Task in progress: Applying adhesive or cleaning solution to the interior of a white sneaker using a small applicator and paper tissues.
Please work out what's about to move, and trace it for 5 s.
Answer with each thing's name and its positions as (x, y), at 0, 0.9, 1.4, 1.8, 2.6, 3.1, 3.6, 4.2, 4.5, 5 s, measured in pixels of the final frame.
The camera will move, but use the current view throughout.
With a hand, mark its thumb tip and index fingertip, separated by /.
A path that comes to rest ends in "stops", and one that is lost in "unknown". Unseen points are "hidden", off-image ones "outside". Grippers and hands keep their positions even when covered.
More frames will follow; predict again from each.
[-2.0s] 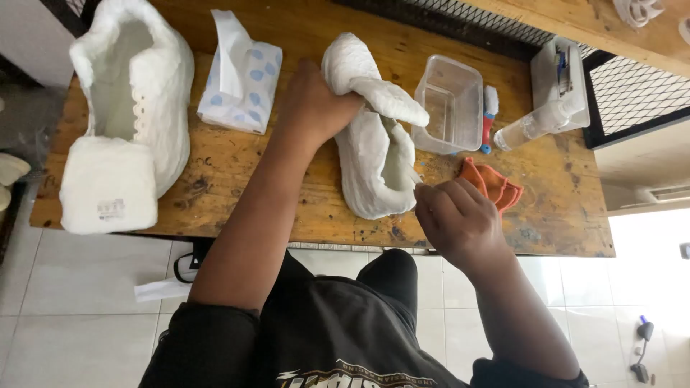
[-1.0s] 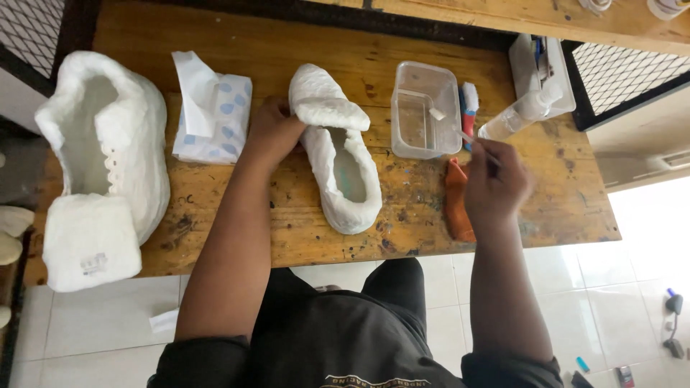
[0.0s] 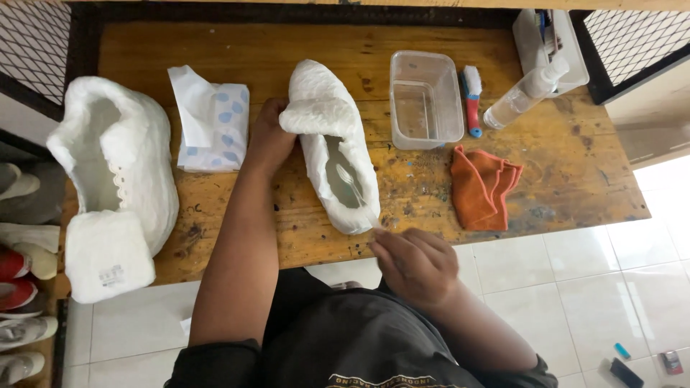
clear toothbrush: (368, 212) (348, 204) (337, 210) (333, 203) (339, 213) (352, 214) (346, 231) (358, 246) (374, 227) (380, 198)
left hand: (314, 104)/(293, 104) (303, 98)/(303, 111) (296, 119)/(296, 94) (297, 118)/(300, 113) (302, 108)/(306, 103) (300, 87)/(307, 103) (309, 99)/(308, 111) (309, 117)/(306, 108) (305, 118)/(305, 108) (325, 103)/(303, 110)
right hand: (371, 244)/(376, 233) (346, 220)/(345, 213) (332, 229)/(330, 223) (327, 224)/(325, 219) (335, 235)/(331, 228) (353, 241)/(349, 236) (343, 256)/(342, 248) (365, 276)/(367, 270) (418, 268)/(398, 244) (411, 213)/(405, 205)

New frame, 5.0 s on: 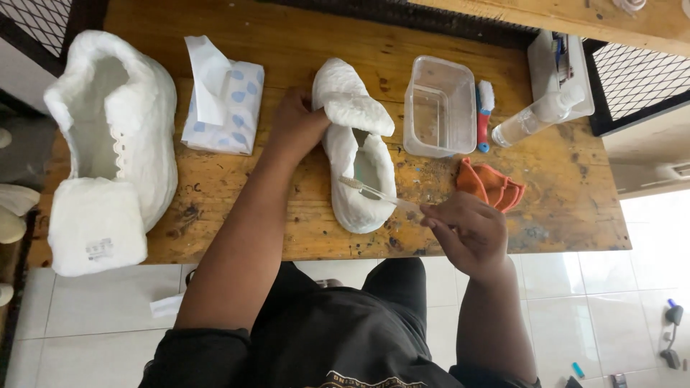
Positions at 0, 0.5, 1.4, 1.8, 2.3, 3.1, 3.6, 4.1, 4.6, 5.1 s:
clear toothbrush: (396, 200) (417, 193) (397, 195) (401, 187) (402, 173) (382, 194) (387, 205) (380, 206) (386, 199) (390, 191)
left hand: (345, 97)/(319, 100) (346, 101)/(314, 102) (346, 99)/(314, 101) (345, 101)/(313, 102) (345, 102)/(314, 101) (347, 105)/(320, 99) (346, 108)/(321, 99) (347, 107)/(320, 98) (345, 109)/(319, 98) (340, 110)/(320, 98)
right hand: (425, 219)/(421, 211) (443, 205)/(438, 192) (426, 205)/(420, 201) (423, 198)/(420, 191) (424, 188)/(420, 183) (397, 231)/(389, 212) (396, 226)/(386, 217) (383, 227)/(374, 216) (392, 216)/(386, 205) (395, 200)/(389, 190)

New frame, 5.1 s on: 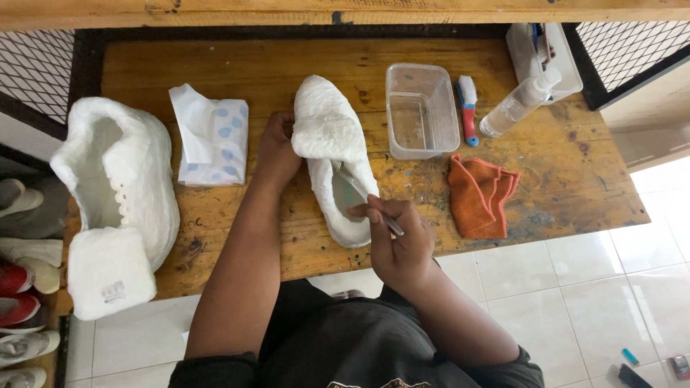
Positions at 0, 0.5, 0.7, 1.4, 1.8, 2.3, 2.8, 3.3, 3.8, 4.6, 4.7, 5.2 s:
clear toothbrush: (369, 200) (364, 200) (365, 207) (347, 224) (344, 232) (343, 220) (345, 220) (357, 236) (459, 163) (436, 145) stops
left hand: (319, 129)/(301, 121) (321, 129)/(301, 122) (319, 128)/(301, 119) (313, 118)/(308, 117) (316, 115)/(313, 115) (320, 114)/(316, 116) (322, 111)/(319, 115) (323, 117)/(321, 121) (322, 120)/(323, 125) (316, 119)/(319, 125) (315, 120)/(316, 123) (322, 119)/(320, 117)
right hand: (374, 209)/(367, 200) (364, 204)/(361, 198) (368, 215)/(359, 210) (352, 246)/(345, 237) (344, 253)/(340, 247) (345, 243)/(337, 237) (348, 243)/(338, 239) (369, 265)/(347, 256) (472, 183)/(457, 181) (442, 149)/(436, 149) stops

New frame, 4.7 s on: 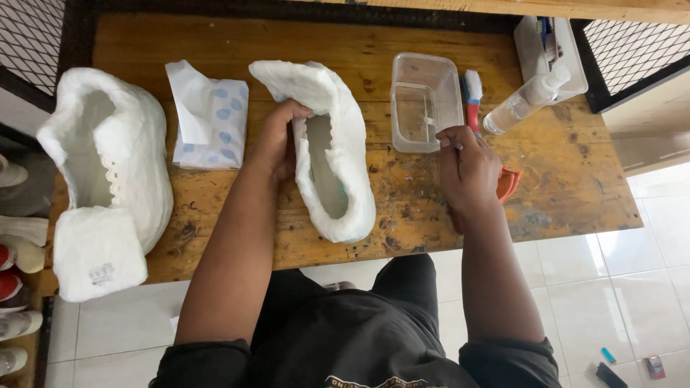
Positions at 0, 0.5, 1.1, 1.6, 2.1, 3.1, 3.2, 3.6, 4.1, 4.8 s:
white tissue-covered sneaker: (331, 151) (348, 151) (344, 156) (345, 156) (341, 149) stops
clear toothbrush: (441, 138) (443, 134) (443, 136) (444, 135) (445, 134) (454, 157) (438, 179) (383, 221) (377, 229) (373, 221)
left hand: (321, 105)/(321, 108) (328, 104)/(324, 102) (310, 107)/(308, 104) (337, 136)/(313, 98) (332, 68)/(295, 90) (313, 90)/(309, 96) (313, 93)/(308, 99) (321, 91)/(307, 101) (323, 91)/(305, 93) (318, 95)/(305, 92)
right hand: (448, 140)/(442, 139) (451, 139)/(444, 138) (445, 140)/(440, 139) (447, 141)/(441, 139) (446, 137)/(442, 137) (483, 191)/(466, 184) (465, 226)/(456, 211) (405, 255)/(389, 246) (385, 246)/(384, 243) (380, 220)/(387, 226)

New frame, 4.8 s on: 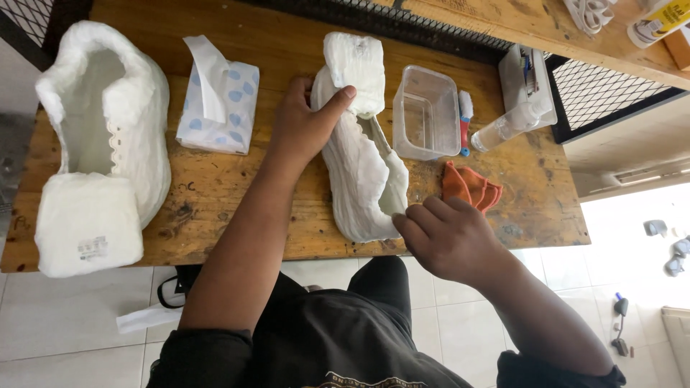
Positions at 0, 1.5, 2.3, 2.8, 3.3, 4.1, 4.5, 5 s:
clear toothbrush: (392, 217) (418, 185) (415, 175) (497, 160) (462, 139) (473, 156) (429, 185) (424, 176)
left hand: (350, 91)/(329, 87) (362, 85)/(313, 91) (361, 85)/(313, 91) (356, 87)/(325, 96) (365, 82)/(316, 90) stops
right hand: (400, 216)/(405, 222) (423, 184)/(430, 191) (421, 172)/(425, 180) (538, 166)/(526, 165) (475, 143)/(469, 147) (508, 160)/(496, 162) (438, 197)/(435, 198) (428, 181)/(442, 192)

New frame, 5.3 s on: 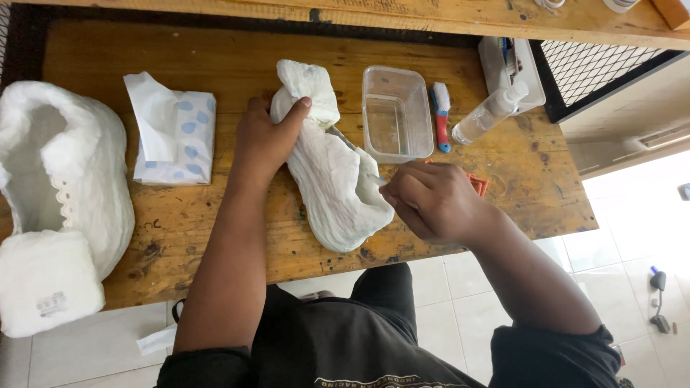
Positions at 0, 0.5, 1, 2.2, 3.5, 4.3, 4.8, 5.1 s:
clear toothbrush: (381, 183) (374, 189) (380, 189) (422, 141) (366, 191) (351, 219) (347, 228) (361, 243)
left hand: (309, 96)/(274, 107) (309, 98)/(272, 108) (307, 98)/(273, 110) (292, 108)/(288, 112) (299, 110)/(291, 108) stops
right hand: (384, 193)/(401, 203) (380, 196)/(390, 205) (386, 192)/(402, 204) (426, 143)/(428, 141) (399, 203)/(384, 199) (384, 227)/(369, 224) (369, 241)/(362, 234) (375, 294)/(369, 268)

